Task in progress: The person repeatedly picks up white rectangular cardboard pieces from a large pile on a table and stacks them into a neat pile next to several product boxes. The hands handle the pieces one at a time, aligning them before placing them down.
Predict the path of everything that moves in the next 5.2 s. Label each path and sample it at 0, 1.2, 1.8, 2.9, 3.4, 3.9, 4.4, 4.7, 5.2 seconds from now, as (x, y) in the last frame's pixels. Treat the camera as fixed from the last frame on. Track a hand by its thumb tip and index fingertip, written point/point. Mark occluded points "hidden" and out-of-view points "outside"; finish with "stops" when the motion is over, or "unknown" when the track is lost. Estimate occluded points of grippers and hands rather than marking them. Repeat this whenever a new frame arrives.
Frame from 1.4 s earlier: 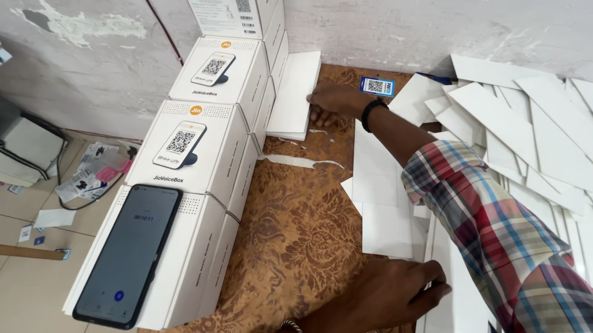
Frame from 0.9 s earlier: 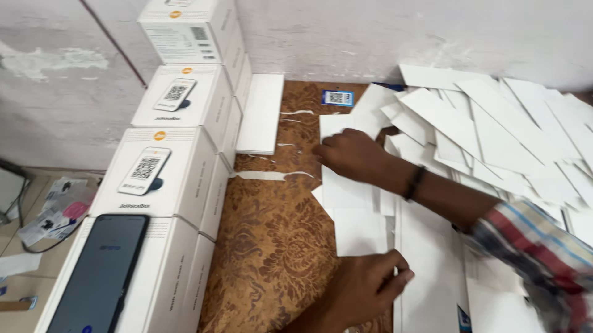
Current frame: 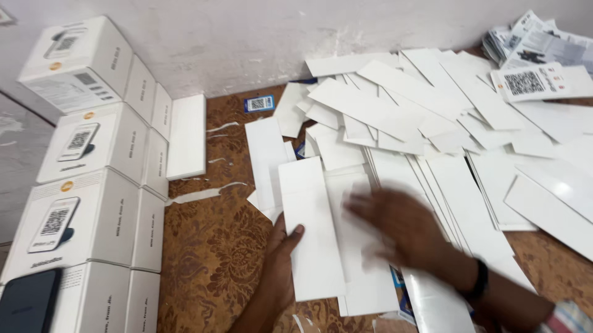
bunch of white cardboard pieces: (310, 228) (312, 227) (298, 239) (258, 164) (177, 134) stops
left hand: (301, 226)/(296, 208) (300, 225)/(296, 210) (296, 255)/(276, 222) (255, 228)/(272, 227) (299, 238)/(301, 241) (299, 237)/(302, 237) (279, 225)/(286, 229) (267, 222)/(270, 219) (233, 222)/(231, 212)
right hand: (360, 256)/(348, 208) (392, 172)/(383, 157) (340, 272)/(344, 215) (271, 152)/(267, 160) (186, 125)/(186, 132) (188, 129)/(202, 130) (241, 178)/(207, 152) (252, 181)/(221, 159) (231, 175)/(225, 160)

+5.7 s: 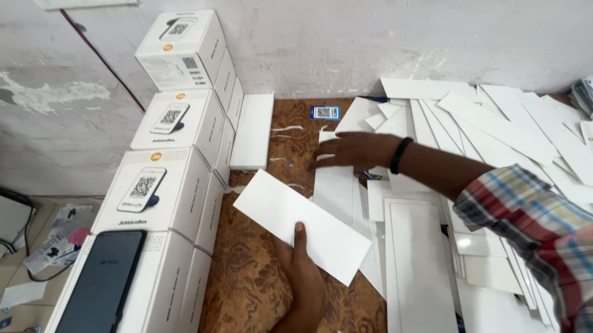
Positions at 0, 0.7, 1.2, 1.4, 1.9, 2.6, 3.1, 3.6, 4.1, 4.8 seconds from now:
bunch of white cardboard pieces: (302, 227) (299, 218) (307, 217) (306, 227) (331, 216) (356, 287) (362, 272) (317, 232) (249, 124) (246, 128)
left hand: (300, 226)/(284, 218) (274, 231)/(283, 208) (312, 231)/(281, 217) (308, 231)/(284, 216) (325, 230)/(307, 213) (360, 292)/(355, 262) (361, 290)/(358, 265) (313, 244)/(290, 216) (266, 209)/(278, 213) (274, 210)/(284, 217)
right hand: (355, 168)/(303, 169) (318, 161)/(314, 163) (346, 184)/(341, 152) (349, 108)/(348, 95) (381, 298)/(358, 274) (393, 303)/(404, 260) (387, 292)/(387, 262) (355, 256)/(352, 247) (260, 120)/(261, 123) (246, 123)/(269, 127)

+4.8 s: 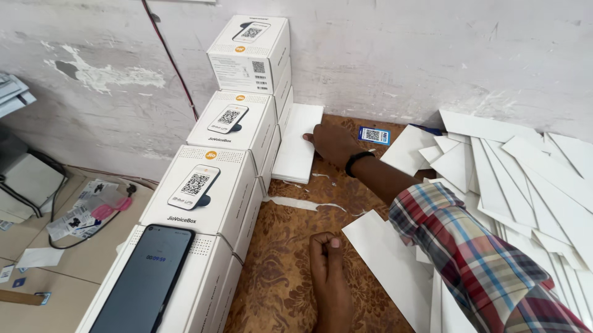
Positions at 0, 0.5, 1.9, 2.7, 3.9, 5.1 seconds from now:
bunch of white cardboard pieces: hidden hidden (502, 316) (517, 323) (466, 312) (439, 295)
left hand: (332, 237)/(341, 245) (349, 240)/(356, 246) (408, 274)/(421, 268) (400, 262)/(411, 266) (429, 306)/(395, 257) (403, 277)/(386, 249)
right hand: (305, 137)/(324, 145) (402, 225)/(400, 199) outside/(494, 309) outside outside/(514, 285) (440, 307)/(429, 312)

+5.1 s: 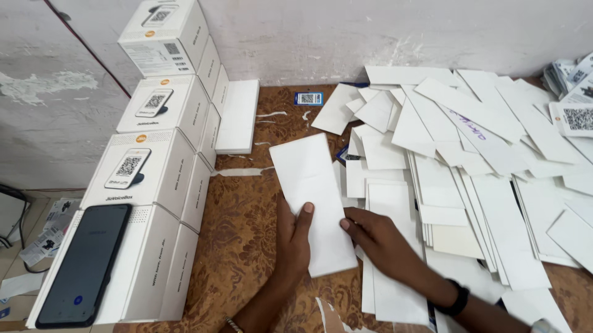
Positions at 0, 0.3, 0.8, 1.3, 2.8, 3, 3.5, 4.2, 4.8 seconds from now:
bunch of white cardboard pieces: (313, 203) (298, 165) (237, 112) stops
bunch of white cardboard pieces: hidden hidden hidden hidden (358, 204) (355, 206) (354, 219) (357, 222) (352, 230)
left hand: (307, 204)/(300, 187) (253, 194)/(271, 178) (273, 190)/(280, 186) (277, 192)/(281, 187) (340, 220)/(333, 201) (342, 227)/(334, 198) (348, 216)/(336, 195) (339, 211)/(337, 201) (342, 209)/(339, 199)
right hand: (342, 221)/(342, 230) (313, 155)/(309, 164) (245, 112)/(247, 114) (239, 113)/(255, 111) (415, 186)/(432, 150) (434, 170)/(447, 145) (398, 234)/(398, 200) (391, 257)/(382, 224) (383, 275)/(372, 236)

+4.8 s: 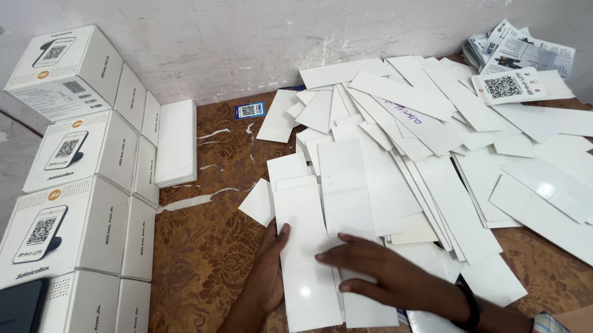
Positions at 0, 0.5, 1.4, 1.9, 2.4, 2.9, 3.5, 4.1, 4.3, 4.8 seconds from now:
bunch of white cardboard pieces: (305, 245) (307, 243) (309, 245) (302, 227) (284, 241) (309, 257) (301, 235) (276, 223) (248, 177) (179, 135)
left hand: (289, 226)/(289, 213) (299, 233)/(286, 215) (299, 237)/(287, 214) (291, 236)/(274, 204) (255, 275)/(232, 240) (287, 282)/(271, 264) (283, 264)/(274, 253) (240, 230)/(231, 209) (172, 226)/(206, 212) (200, 218)/(218, 220)
right hand: (339, 290)/(322, 250) (338, 266)/(329, 217) (340, 270)/(330, 220) (337, 246)/(351, 188) (285, 265)/(295, 213) (302, 273)/(306, 233) (305, 258)/(302, 236) (286, 227)/(281, 220) (247, 171)/(246, 176) (175, 128)/(175, 130)

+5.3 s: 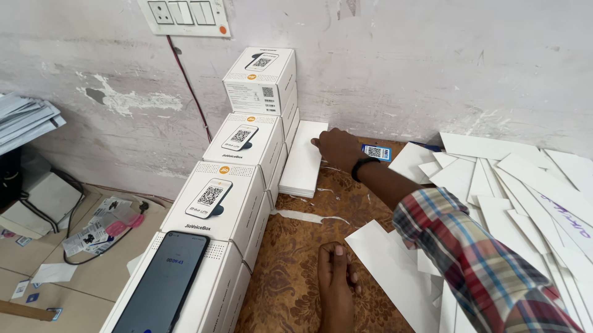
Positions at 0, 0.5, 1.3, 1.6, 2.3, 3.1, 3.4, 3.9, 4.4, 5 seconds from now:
white cardboard pieces, one with purple writing: (562, 209) (562, 209) (466, 268) (411, 272) (403, 270) (409, 299) (384, 236) (305, 165) (306, 163) (305, 152)
left hand: (337, 245)/(348, 254) (436, 310)/(440, 311) (437, 294)/(442, 280) (429, 292)/(417, 263) (425, 300)/(390, 257) (410, 314)/(403, 288) (359, 266)/(343, 244) (333, 250)/(328, 239) (332, 249)/(326, 238) (335, 247)/(330, 235)
right hand: (312, 143)/(328, 151) (495, 266)/(496, 245) outside outside/(521, 308) outside/(494, 321) (431, 330)/(431, 282) (398, 276)/(393, 254) (325, 165)/(331, 161) (315, 184)/(322, 153) (303, 191)/(309, 165)

